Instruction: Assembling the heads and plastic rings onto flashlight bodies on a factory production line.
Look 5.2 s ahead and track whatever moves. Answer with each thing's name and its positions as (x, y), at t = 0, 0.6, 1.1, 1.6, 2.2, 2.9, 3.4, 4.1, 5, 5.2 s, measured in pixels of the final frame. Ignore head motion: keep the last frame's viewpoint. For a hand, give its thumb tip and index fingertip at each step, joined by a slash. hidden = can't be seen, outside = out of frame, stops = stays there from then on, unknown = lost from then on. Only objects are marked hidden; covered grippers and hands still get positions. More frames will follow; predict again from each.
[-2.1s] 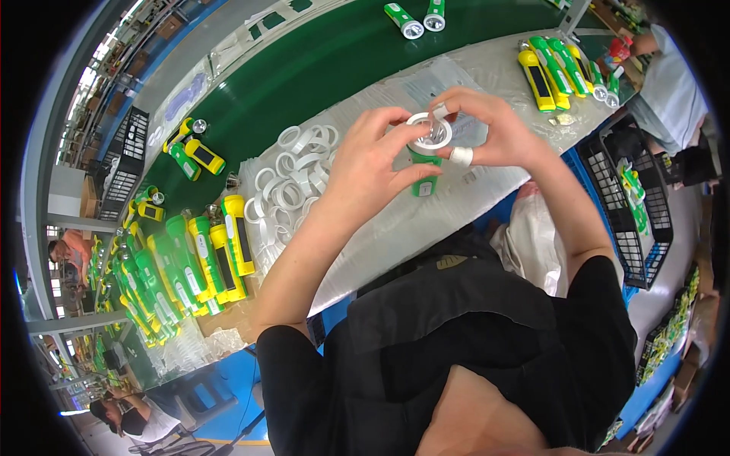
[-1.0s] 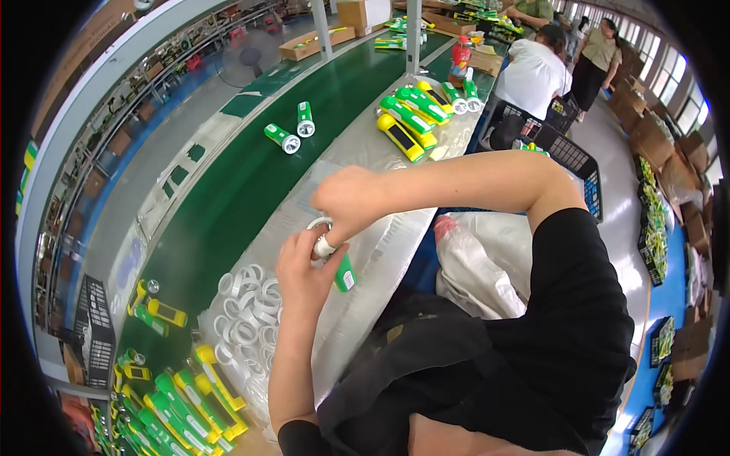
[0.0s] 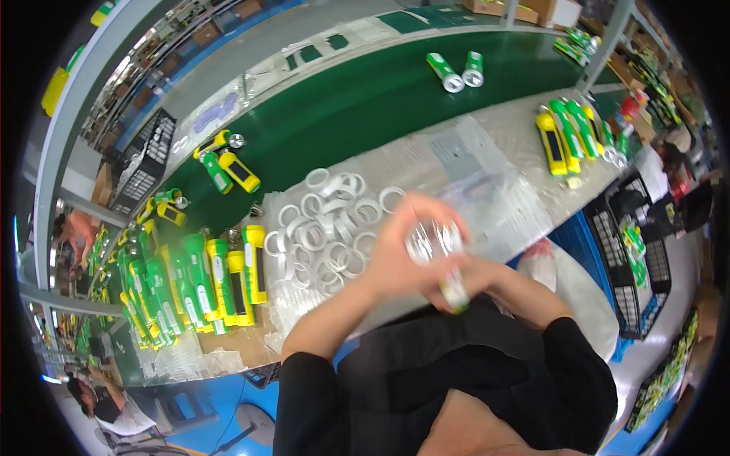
green and yellow flashlight: (447, 274) (416, 80) (430, 76) stops
green and yellow flashlight: (240, 172) (244, 173) (412, 172) (465, 286) (478, 263) (468, 277) (449, 283) (438, 228) (471, 247) (473, 248)
white plastic ring: (435, 243) (419, 93) (431, 86) stops
white plastic ring: hidden hidden hidden (395, 202) (395, 202) (395, 202) (395, 202) (406, 177) (451, 203) (453, 204)
left hand: (467, 264)/(447, 229) (259, 173)/(246, 164) (418, 211)/(421, 179) (433, 220)/(449, 221) (452, 202)/(438, 174) (443, 250)/(456, 222) (439, 252)/(452, 229) (410, 197)/(403, 166) (446, 233)/(450, 202) (455, 229)/(453, 199)
right hand: (442, 308)/(417, 292) (431, 82)/(409, 75) (410, 138)/(400, 143) (455, 275)/(431, 260) (475, 225)/(457, 213) (456, 244)/(436, 227) (442, 244)/(423, 231) (427, 210)/(412, 188) (459, 225)/(458, 199) (463, 223)/(459, 201)

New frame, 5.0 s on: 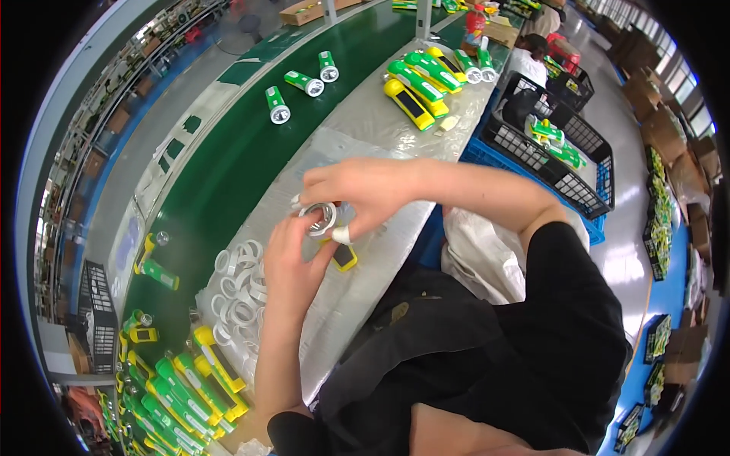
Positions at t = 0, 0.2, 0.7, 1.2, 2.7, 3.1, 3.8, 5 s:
green and yellow flashlight: (339, 249) (344, 247) (338, 262) (330, 269) (320, 271) (282, 225) (250, 117) (244, 149)
green and yellow flashlight: (160, 275) (160, 275) (160, 275) (160, 275) (160, 275) (160, 275) (170, 251) (345, 301)
white plastic ring: (317, 218) (321, 218) (326, 212) (329, 213) (321, 214) (319, 181) hidden (263, 131)
left hand: (334, 244)/(317, 218) (340, 236)/(320, 213) (346, 225)/(330, 205) (350, 229)/(332, 210) (341, 227)/(314, 199) (330, 231)/(307, 196) (188, 248)/(175, 243) (338, 276)/(325, 248)
right hand: (336, 231)/(322, 211) (339, 227)/(327, 211) (343, 217)/(342, 185) (337, 220)/(332, 189) (322, 224)/(317, 198) (296, 192)/(287, 178) (269, 122)/(272, 106) (329, 285)/(313, 271)

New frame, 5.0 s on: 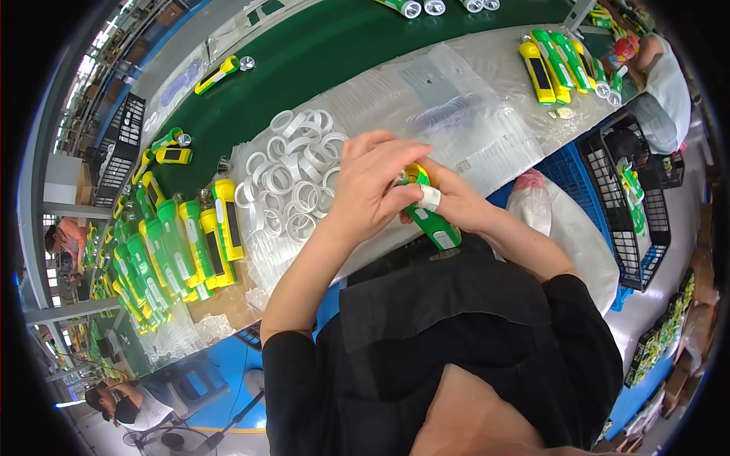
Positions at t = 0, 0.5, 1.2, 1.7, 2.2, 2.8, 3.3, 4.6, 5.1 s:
green and yellow flashlight: (431, 213) (468, 182) (431, 214) (432, 168) (401, 164) (417, 167) (423, 169) (423, 167) (428, 157)
white plastic ring: hidden hidden hidden (366, 167) (378, 126) (424, 127) (440, 126) (431, 114) (449, 120)
left hand: (419, 185)/(421, 150) (422, 135)/(412, 107) (404, 187)/(420, 160) (380, 169)/(374, 146) (384, 155)/(377, 133) (423, 167)/(422, 129) (447, 157)/(438, 125) (444, 147)/(434, 118) (449, 163)/(433, 94)
right hand: (405, 189)/(388, 168) (472, 144)/(446, 135) (418, 180)/(396, 170) (433, 133)/(410, 119) (383, 145)/(373, 117) (442, 146)/(429, 104) (466, 126)/(441, 111) (428, 123)/(456, 89) (442, 139)/(443, 103)

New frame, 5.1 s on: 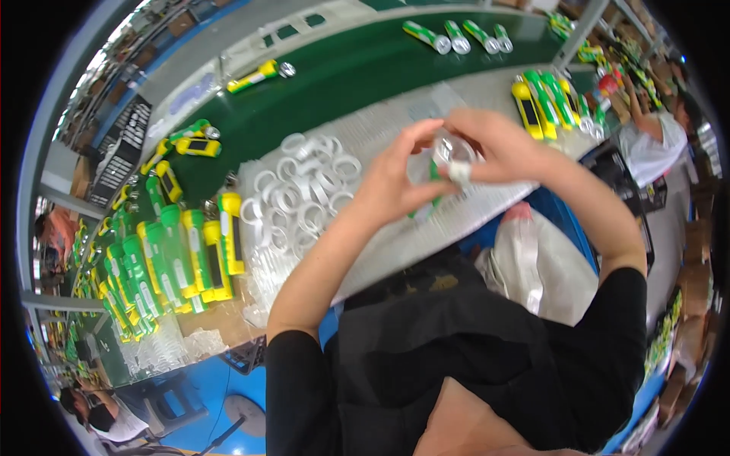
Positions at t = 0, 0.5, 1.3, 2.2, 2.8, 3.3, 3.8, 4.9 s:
green and yellow flashlight: (431, 188) (381, 82) (427, 36) stops
green and yellow flashlight: (253, 76) (253, 76) (359, 93) (440, 238) (463, 219) (457, 220) (460, 218) (409, 184)
white plastic ring: (453, 154) (406, 80) (429, 43) (429, 43) (429, 43) hidden hidden hidden
left hand: (456, 190)/(446, 129) (373, 100)/(366, 73) (365, 100)/(351, 73) (441, 211)/(449, 196) (415, 168)/(408, 139) (413, 178)/(409, 149) (409, 181)/(407, 157) (345, 183)/(352, 153)
right hand: (452, 169)/(454, 137) (393, 64)/(393, 61) (357, 86)/(362, 76) (417, 217)/(404, 201) (457, 187)/(439, 177) (454, 187)/(435, 177) (457, 184)/(438, 174) (402, 159)/(388, 144)

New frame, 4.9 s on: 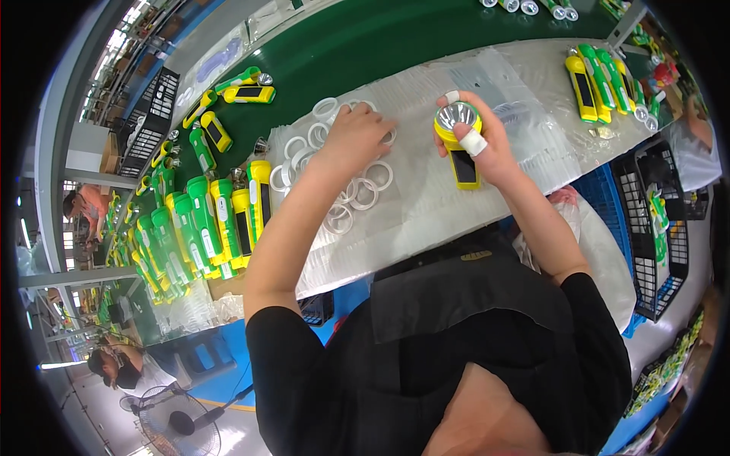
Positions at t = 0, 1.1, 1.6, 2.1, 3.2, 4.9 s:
green and yellow flashlight: (462, 150) (470, 165) (462, 173) (450, 177) (437, 183) outside
green and yellow flashlight: (249, 95) (249, 95) (249, 95) (249, 95) (249, 95) (429, 161)
white plastic ring: (384, 132) (480, 117) (484, 130) (477, 123) (464, 125) outside
left hand: (391, 142)/(399, 111) (477, 152)/(475, 114) (488, 157)/(480, 125) (484, 146)/(477, 117) (475, 147)/(470, 118) (409, 163)/(410, 146)
right hand: (455, 122)/(438, 105) (491, 139)/(481, 96) (508, 137)/(492, 118) (475, 142)/(484, 107) (473, 126)/(483, 99) (404, 123)/(400, 119)

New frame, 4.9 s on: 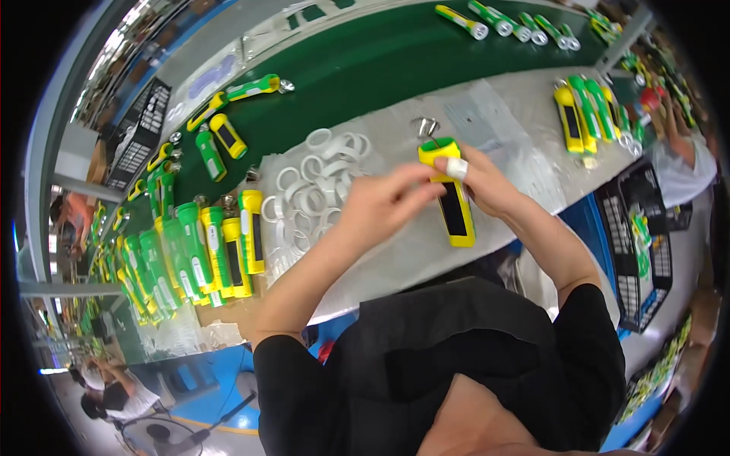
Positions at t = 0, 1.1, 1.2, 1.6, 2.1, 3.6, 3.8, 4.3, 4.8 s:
green and yellow flashlight: (451, 194) (501, 233) (497, 232) (480, 242) (439, 198) (429, 182) (438, 186) (439, 192) (432, 191)
white plastic ring: hidden hidden hidden hidden hidden (411, 151) (440, 152) (457, 156) (446, 148)
left hand: (436, 197)/(436, 179) (460, 171)/(458, 144) (460, 171)/(458, 142) (463, 209)/(477, 187) (375, 154)/(382, 136) (411, 184)/(416, 158) (430, 188)/(436, 157) (459, 182)/(456, 151) (453, 175)/(446, 149)
right hand: (433, 155)/(423, 150) (511, 196)/(493, 189) (506, 194)/(488, 188) (475, 208)/(457, 195) (428, 172)/(411, 157) (422, 163)/(410, 132) (448, 175)/(446, 134) (486, 160)/(469, 152) (455, 148)/(471, 130)

